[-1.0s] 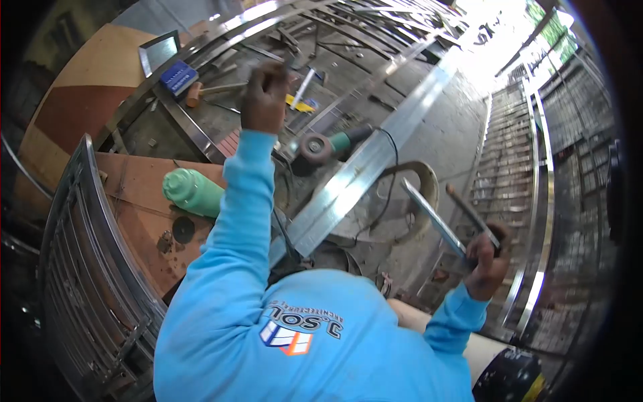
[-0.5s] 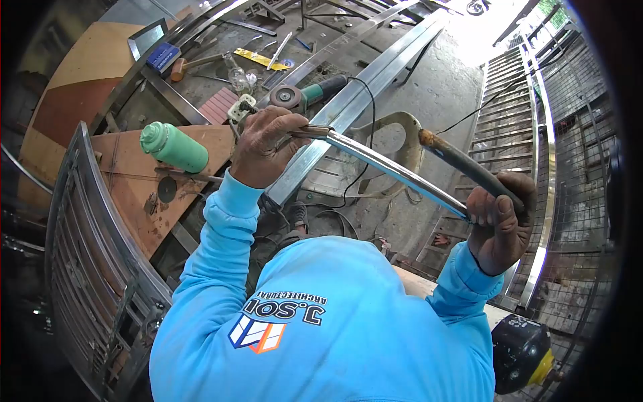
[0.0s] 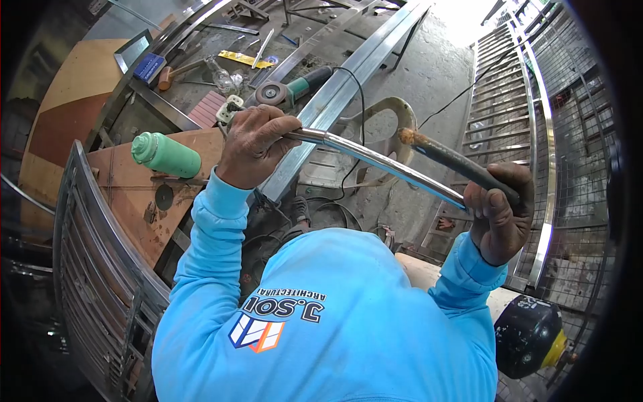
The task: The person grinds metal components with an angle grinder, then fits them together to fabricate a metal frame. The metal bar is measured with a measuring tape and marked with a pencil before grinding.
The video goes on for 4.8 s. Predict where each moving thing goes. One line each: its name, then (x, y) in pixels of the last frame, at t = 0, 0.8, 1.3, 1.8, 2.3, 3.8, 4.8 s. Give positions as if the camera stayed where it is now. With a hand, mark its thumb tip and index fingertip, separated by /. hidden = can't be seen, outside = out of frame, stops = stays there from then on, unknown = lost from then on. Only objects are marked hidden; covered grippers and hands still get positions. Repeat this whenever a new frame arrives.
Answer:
shiny steel tube with angled ends: (387, 165) (343, 182) (361, 195) (364, 214) (368, 207) (309, 206) (302, 256)
dark metal file with rusty tip: (459, 165) (396, 137) (376, 153) (394, 200) (369, 178) (378, 165) (378, 279)
left hand: (293, 142)/(298, 122) (320, 176)/(336, 168) (338, 195)/(360, 181) (328, 224)/(332, 207) (349, 215)/(353, 199) (333, 219)/(352, 196) (279, 281)/(317, 240)
right hand: (496, 194)/(494, 162) (448, 151)/(429, 142) (421, 167)/(409, 155) (420, 216)/(419, 194) (393, 192)/(392, 180) (439, 185)/(411, 168) (366, 301)/(368, 290)

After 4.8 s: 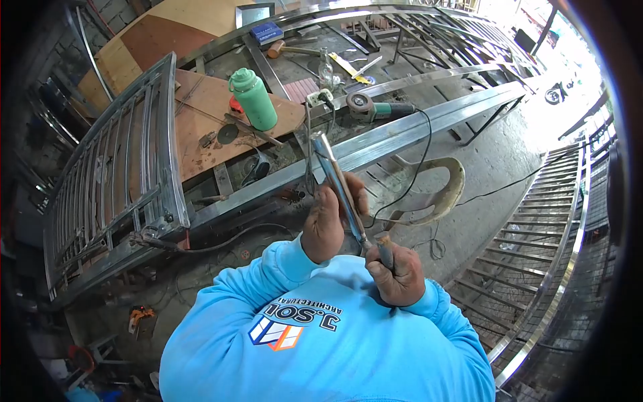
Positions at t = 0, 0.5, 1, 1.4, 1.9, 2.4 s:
shiny steel tube with angled ends: (341, 191) (361, 179) (369, 180) (366, 180) (337, 176) (359, 175)
dark metal file with rusty tip: (386, 253) (398, 251) (397, 233) (401, 235) (385, 247) (397, 231)
left hand: (318, 188)/(358, 186) (372, 204)/(375, 188) (373, 192)/(377, 186) (364, 208)/(376, 204) (330, 176)/(358, 197) (361, 190)/(373, 185)
right hand: (367, 267)/(372, 262) (386, 264)/(390, 258) (389, 250)/(390, 255) (397, 248)/(388, 253) (368, 259)/(369, 259) (385, 244)/(376, 250)

